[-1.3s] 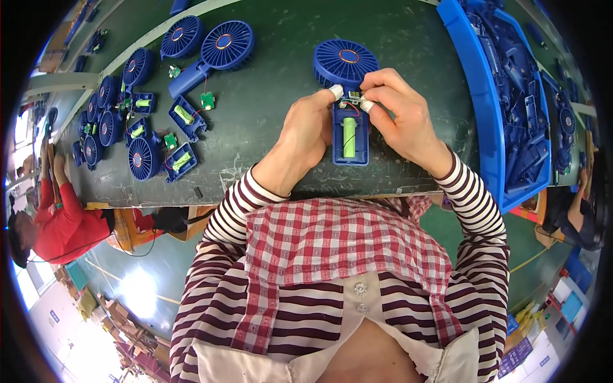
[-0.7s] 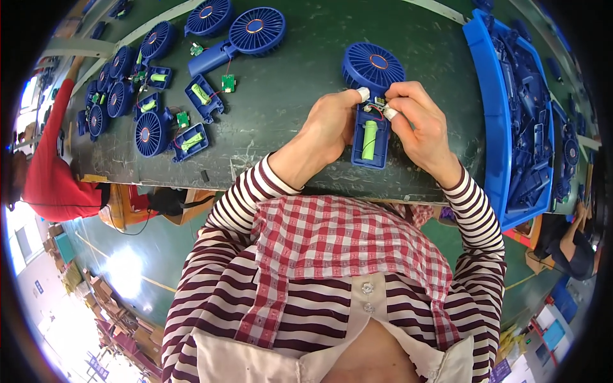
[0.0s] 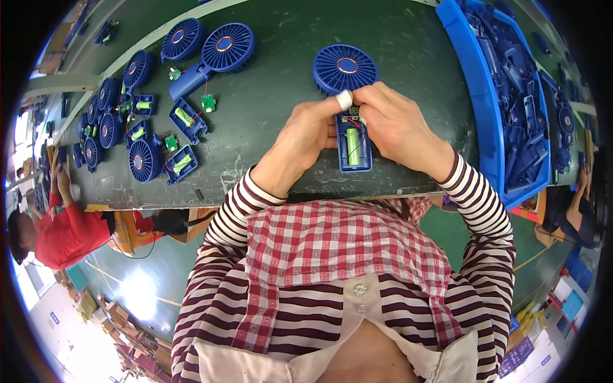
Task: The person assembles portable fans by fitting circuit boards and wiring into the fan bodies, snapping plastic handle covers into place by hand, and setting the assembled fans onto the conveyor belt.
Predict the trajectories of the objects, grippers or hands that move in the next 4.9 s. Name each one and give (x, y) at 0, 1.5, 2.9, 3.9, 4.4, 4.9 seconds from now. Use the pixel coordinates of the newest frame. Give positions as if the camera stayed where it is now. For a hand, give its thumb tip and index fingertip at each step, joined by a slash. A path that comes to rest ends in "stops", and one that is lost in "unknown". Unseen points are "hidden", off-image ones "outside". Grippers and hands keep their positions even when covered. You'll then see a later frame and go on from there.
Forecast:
blue handheld fan: (349, 100) (335, 84) (361, 113) (346, 95) (348, 92) (353, 98)
blue plastic handle cover: hidden hidden hidden (446, 88) (371, 110) (397, 126)
small green circuit board: (353, 114) (346, 102) hidden hidden hidden (359, 110)
left hand: (346, 97)/(355, 108) (344, 102)/(347, 97) (352, 132)/(359, 126) (352, 107)/(355, 106) (355, 110)/(360, 109) (349, 94)/(362, 105)
right hand: (374, 120)/(371, 117) (378, 117)/(373, 90) (375, 168)/(362, 157) (449, 106)/(467, 65) (382, 135)/(385, 94) (392, 151)/(408, 103)

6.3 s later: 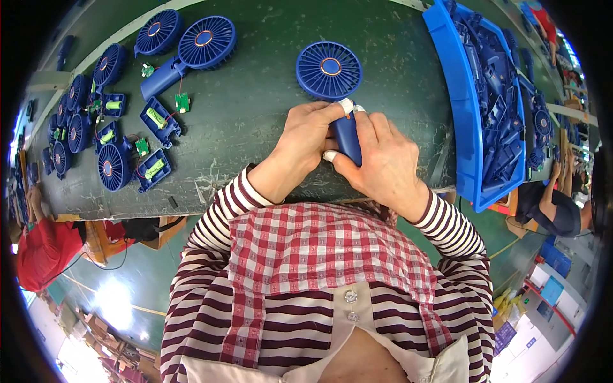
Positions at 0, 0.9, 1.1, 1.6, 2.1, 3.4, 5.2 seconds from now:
blue handheld fan: (336, 96) (330, 83) (329, 83) (319, 91) (319, 92) (320, 95) (318, 89)
blue plastic handle cover: (349, 136) (354, 129) (353, 129) (339, 129) (342, 128) (333, 130) (346, 135)
left hand: (343, 101)/(348, 110) (341, 97)/(350, 94) (339, 95)/(347, 94) (329, 94)/(332, 103) (329, 97)/(334, 103) (328, 102)/(333, 105) (343, 121)/(348, 102)
right hand: (343, 153)/(360, 115) (342, 126)/(335, 120) (342, 123)/(333, 125) (333, 159)/(360, 110) (340, 150)/(361, 117) (338, 158)/(354, 122) (324, 149)/(340, 114)

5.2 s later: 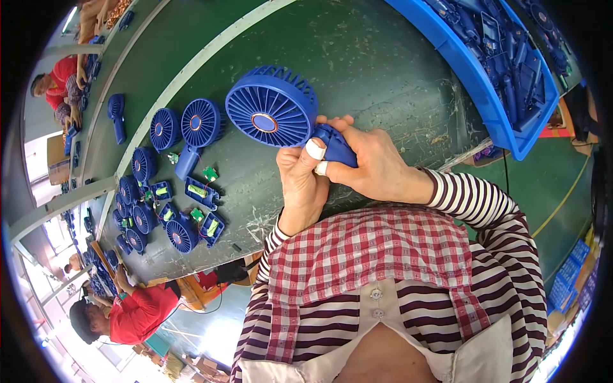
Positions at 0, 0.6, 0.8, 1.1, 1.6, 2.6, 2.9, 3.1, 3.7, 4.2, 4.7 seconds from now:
blue handheld fan: (292, 123) (301, 110) (302, 107) (305, 107) (309, 103) (305, 108) (305, 105) (295, 105) (264, 123) (272, 110) (286, 97)
blue plastic handle cover: (337, 148) (330, 134) (329, 130) (332, 128) (334, 130) (336, 141) (334, 140) (330, 133) (319, 152) (319, 138) (326, 123)
left hand: (317, 144)/(322, 119) (308, 108)/(317, 108) (296, 107)/(313, 106) (293, 105)/(322, 106) (321, 104)/(331, 113) (306, 109)/(325, 111) (310, 110)/(328, 115) (302, 113)/(319, 103) (303, 157)/(306, 117) (299, 129)/(305, 107) (284, 110)/(313, 89)
right hand: (326, 168)/(330, 129) (336, 153)/(337, 113) (341, 148)/(339, 110) (340, 145)/(339, 105) (338, 145)/(337, 106) (314, 135)/(317, 139) (316, 134)/(317, 140) (316, 144)/(319, 131) (313, 166)/(313, 120) (312, 155)/(316, 112) (313, 139)/(317, 121)

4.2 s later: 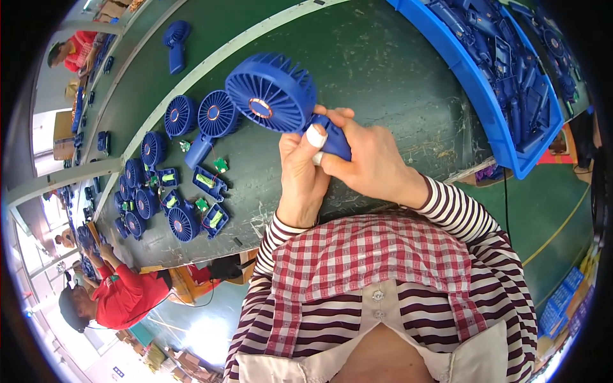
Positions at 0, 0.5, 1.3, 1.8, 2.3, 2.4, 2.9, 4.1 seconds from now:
blue handheld fan: (291, 109) (303, 100) (309, 99) (313, 99) (293, 100) (285, 103) (280, 112) outside
blue plastic handle cover: (333, 141) (338, 130) (346, 131) (344, 132) (329, 130) (324, 136) (323, 152) outside
left hand: (317, 129)/(323, 110) (303, 110)/(331, 94) (325, 110)/(335, 95) (339, 119)/(338, 97) (302, 106)/(323, 92) (289, 110)/(313, 92) (308, 152)/(314, 106) (342, 109)/(339, 104)
right hand: (324, 157)/(332, 117) (326, 142)/(331, 125) (331, 139)/(339, 129) (334, 142)/(336, 133) (329, 145)/(339, 129) (330, 150)/(341, 133) (323, 170)/(334, 136) outside

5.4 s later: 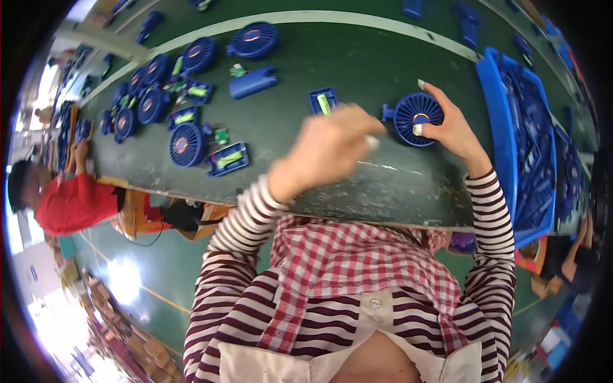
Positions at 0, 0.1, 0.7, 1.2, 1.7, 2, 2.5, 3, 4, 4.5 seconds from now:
round blue fan head: (418, 120) (432, 125) (460, 101) (451, 107) (425, 115) (454, 104) (475, 114) (431, 124) (411, 112) (428, 138)
blue handle shell with green battery: (324, 103) (350, 119) (367, 157) (381, 177) (379, 178) (370, 180) (383, 174) (388, 179) (374, 167) (379, 180)
small green circuit board: (269, 109) (269, 109) (394, 122) (380, 144) (401, 169) (385, 151) (391, 150) (392, 177) (386, 161) (399, 179)
left hand: (366, 146)/(377, 129) (351, 126)/(368, 101) (389, 143)/(378, 141) (383, 126)/(406, 149) (392, 163)/(397, 153) (387, 157)/(389, 159) (390, 148)/(399, 150) (407, 174)/(404, 159) (397, 133)/(394, 148) (397, 175)/(402, 173)
right hand: (419, 128)/(421, 84) (434, 137)/(435, 92) (469, 108)/(470, 84) (470, 110)/(460, 87) (440, 97)/(427, 85) (473, 96)/(460, 83) (490, 107)/(479, 95) (438, 108)/(428, 94) (417, 164)/(416, 154) (427, 183)/(429, 179)

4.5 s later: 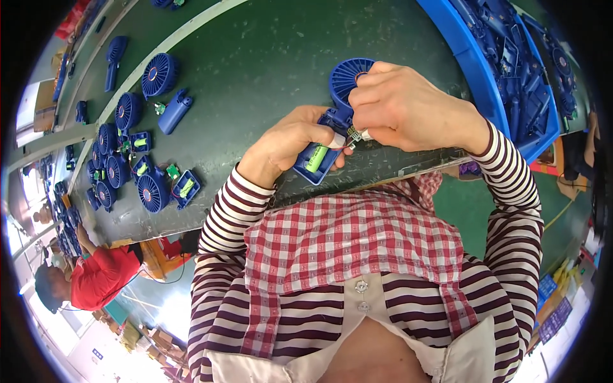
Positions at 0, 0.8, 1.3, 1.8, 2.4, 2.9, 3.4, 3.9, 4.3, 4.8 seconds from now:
round blue fan head: (352, 82) (306, 43) (310, 51) (294, 42) (319, 57) (320, 60) (321, 59) (320, 65) (321, 66) (325, 74)
blue handle shell with green battery: (320, 151) (333, 117) (338, 117) (337, 108) (345, 122) (347, 123) (346, 125) (346, 134) (347, 137) (349, 143)
small green circuit board: (355, 136) (329, 105) (329, 99) (326, 95) (336, 85) (339, 88) (339, 92) (337, 106) hidden hidden
left hand: (338, 137)/(349, 131) (306, 78)/(327, 78) (312, 77)/(329, 79) (308, 74)/(329, 68) (318, 81)/(342, 78) (318, 79)/(345, 79) (318, 83)/(341, 82) (315, 89)/(337, 93) (330, 106)/(341, 108) (343, 117)/(351, 117)
right hand: (375, 133)/(373, 129) (352, 109)/(351, 107) (352, 102)/(346, 98) (346, 99)/(345, 93) (359, 86)/(353, 80) (363, 89)/(358, 85) (362, 90)/(356, 87) (364, 110)/(357, 104) (356, 118)/(351, 111) (361, 127)/(358, 118)

